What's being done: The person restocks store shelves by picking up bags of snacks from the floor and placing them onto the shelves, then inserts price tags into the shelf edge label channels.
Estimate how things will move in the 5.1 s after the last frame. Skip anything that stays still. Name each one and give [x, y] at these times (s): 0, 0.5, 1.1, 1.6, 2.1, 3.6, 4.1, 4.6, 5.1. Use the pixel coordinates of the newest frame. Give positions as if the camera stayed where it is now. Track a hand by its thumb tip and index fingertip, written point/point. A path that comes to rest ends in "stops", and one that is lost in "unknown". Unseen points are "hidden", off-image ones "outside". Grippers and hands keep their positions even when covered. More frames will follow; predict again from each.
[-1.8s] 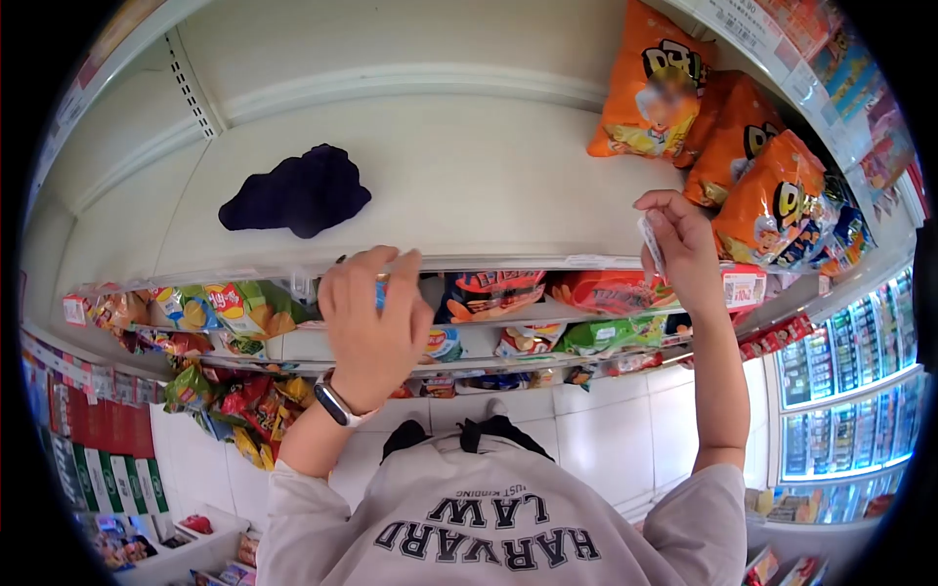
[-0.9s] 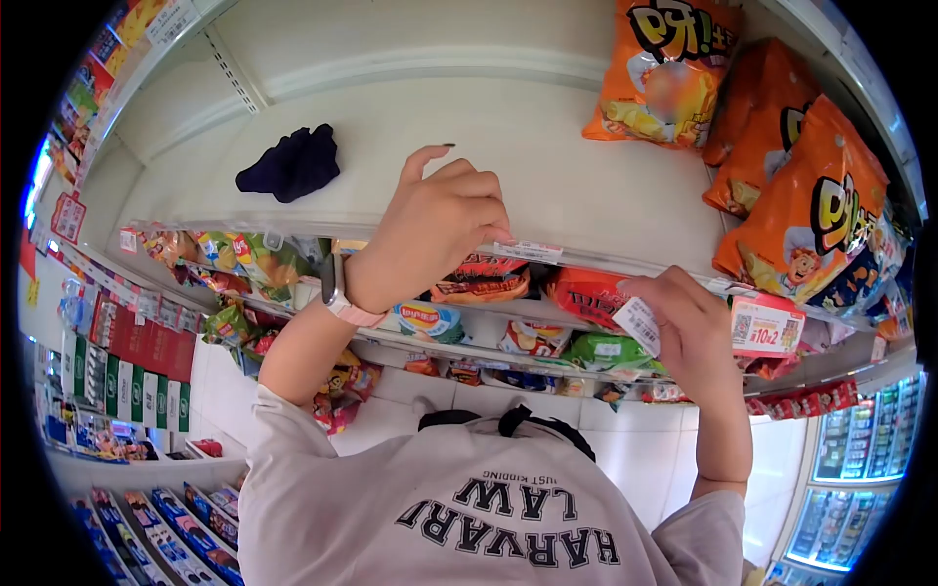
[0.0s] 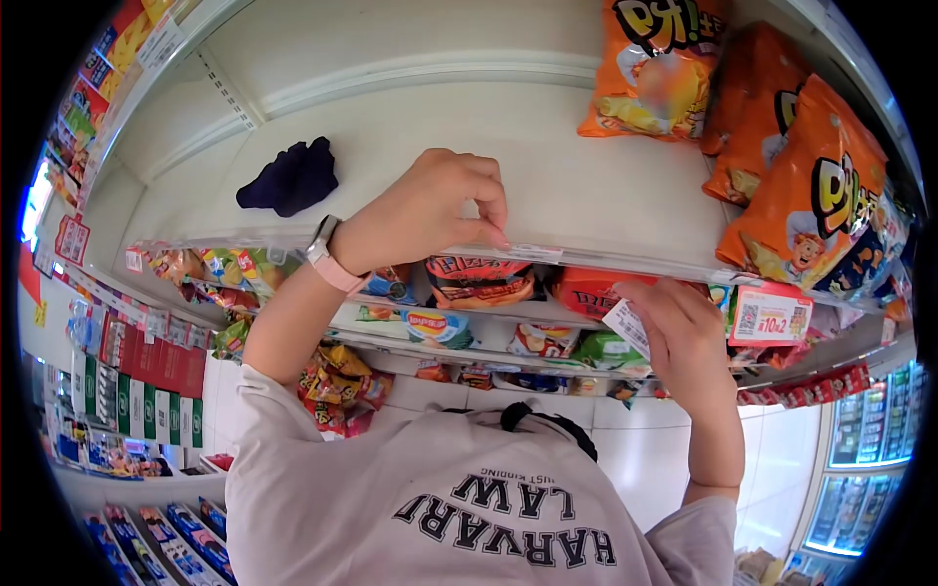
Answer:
white barcode price tag: [627, 325] [600, 303] [574, 308] [574, 302] [570, 291] [603, 242] stops
right hand: [640, 318]/[629, 287] [619, 306]/[597, 248] [593, 309]/[576, 256] [597, 306]/[582, 253] [577, 259]/[579, 251] [613, 233]/[594, 229] [576, 246]/[571, 237] [570, 250]/[568, 242] [569, 247]/[565, 242]

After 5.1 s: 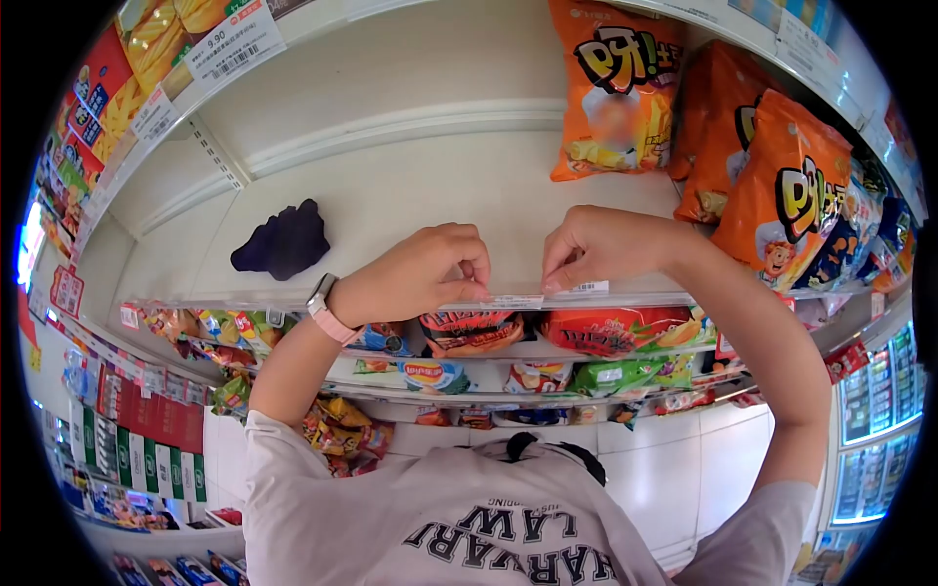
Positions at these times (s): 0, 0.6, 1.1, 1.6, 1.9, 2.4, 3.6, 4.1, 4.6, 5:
white barcode price tag: [586, 287] [587, 290] [589, 286] [584, 283] [575, 262] [576, 265] [519, 267] [436, 269] [439, 267] [490, 270]
white price tag with red mark: [513, 302] [513, 301] [512, 301] [512, 301] [512, 299] [513, 301] [466, 300] [397, 302] stops
left hand: [486, 300]/[474, 285] [485, 300]/[472, 282] [474, 304]/[470, 280] [465, 334]/[467, 291] [468, 298]/[471, 283] [519, 289]/[518, 282] [384, 304]/[376, 292] [278, 330]/[273, 323] [335, 322]/[331, 312] [445, 326]/[452, 308]
right hand: [551, 293]/[547, 287] [551, 294]/[548, 293] [552, 295]/[550, 290] [556, 293]/[552, 290] [560, 293]/[550, 290] [559, 293]/[551, 287] [507, 293]/[504, 289] [428, 294]/[428, 288] [424, 294]/[428, 285] [478, 293]/[479, 285]

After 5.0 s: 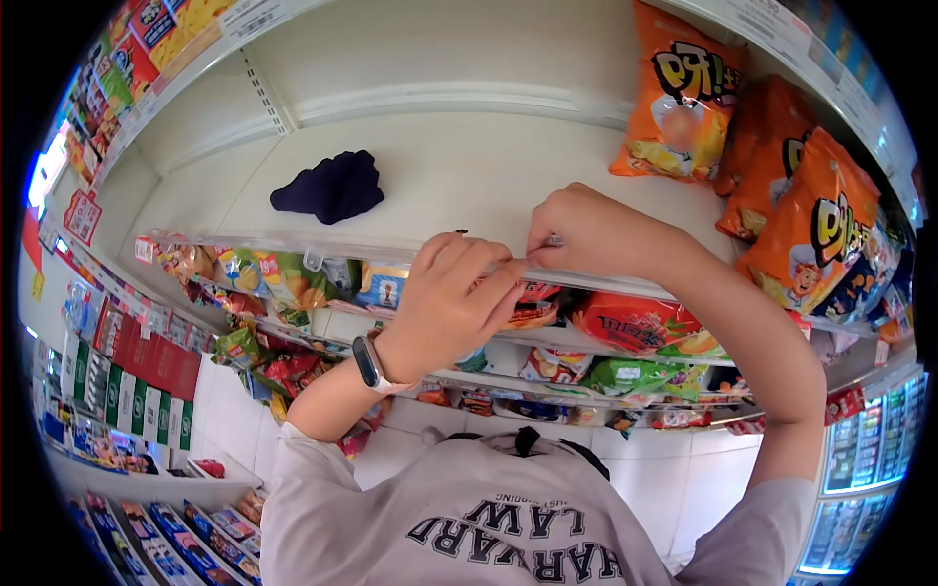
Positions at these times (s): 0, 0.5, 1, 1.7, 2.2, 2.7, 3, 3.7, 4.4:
white barcode price tag: [554, 242] [648, 260] [652, 262] [607, 248] [602, 250] [603, 268] [598, 275] [629, 276] [661, 278]
left hand: [506, 287]/[520, 269] [563, 309]/[576, 278] [559, 318]/[571, 279] [554, 316]/[571, 277] [552, 317]/[571, 278] [550, 313]/[571, 276] [558, 311]/[569, 277] [547, 310]/[572, 276] [550, 307]/[571, 277]
right hand: [540, 262]/[540, 255] [627, 275]/[632, 268] [631, 268]/[636, 260] [607, 243]/[617, 238] [601, 244]/[612, 238] [611, 267]/[619, 261] [606, 275]/[615, 271] [640, 292]/[643, 289] [662, 272]/[665, 263]

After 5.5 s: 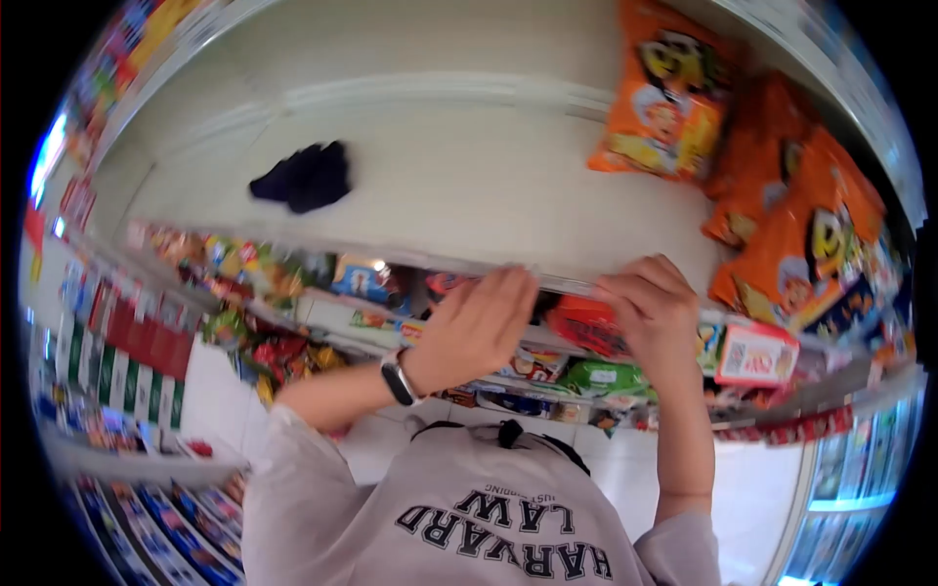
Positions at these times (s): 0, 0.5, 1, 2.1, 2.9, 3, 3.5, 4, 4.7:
white barcode price tag: [575, 286] [575, 292] [577, 288] [542, 355] hidden hidden hidden hidden hidden
left hand: [505, 309]/[526, 280] [491, 310]/[512, 276] [496, 314]/[507, 278] [439, 420]/[435, 412] [276, 499]/[270, 492] [227, 556]/[219, 550] unknown
right hand: [605, 293]/[610, 284] [592, 284]/[594, 273] [599, 287]/[597, 275] [465, 408]/[441, 396] [290, 566]/[271, 568] [291, 549]/[269, 549] [257, 501]/[236, 497] [285, 398]/[283, 396] [309, 375]/[308, 364]

